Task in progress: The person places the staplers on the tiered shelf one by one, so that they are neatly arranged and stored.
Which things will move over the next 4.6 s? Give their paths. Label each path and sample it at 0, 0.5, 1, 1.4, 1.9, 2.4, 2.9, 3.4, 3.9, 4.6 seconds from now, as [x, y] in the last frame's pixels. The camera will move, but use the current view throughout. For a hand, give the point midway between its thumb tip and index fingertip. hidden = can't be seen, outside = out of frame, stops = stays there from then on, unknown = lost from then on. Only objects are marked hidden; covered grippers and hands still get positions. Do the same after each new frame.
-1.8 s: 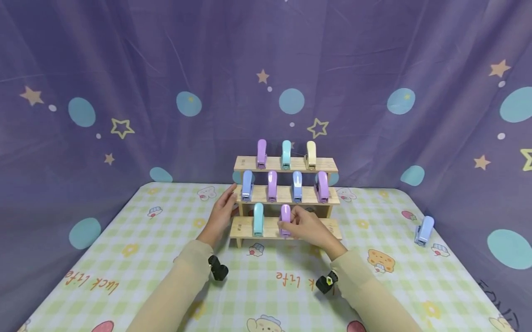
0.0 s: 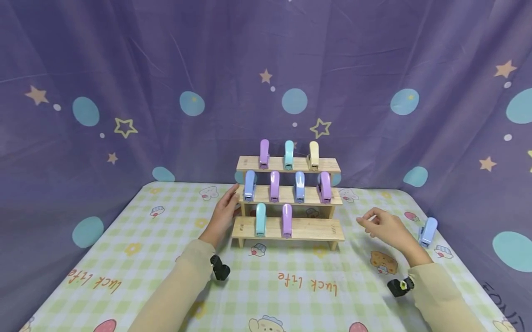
light blue stapler: [428, 231] [428, 231] [429, 232] [429, 232] [428, 232] [426, 232] [410, 226] [378, 222] [342, 222] [315, 222]
right hand: [354, 221] [407, 223] [426, 230] [425, 232] [423, 234] [420, 234] [404, 226] [373, 224] [337, 223] [311, 224]

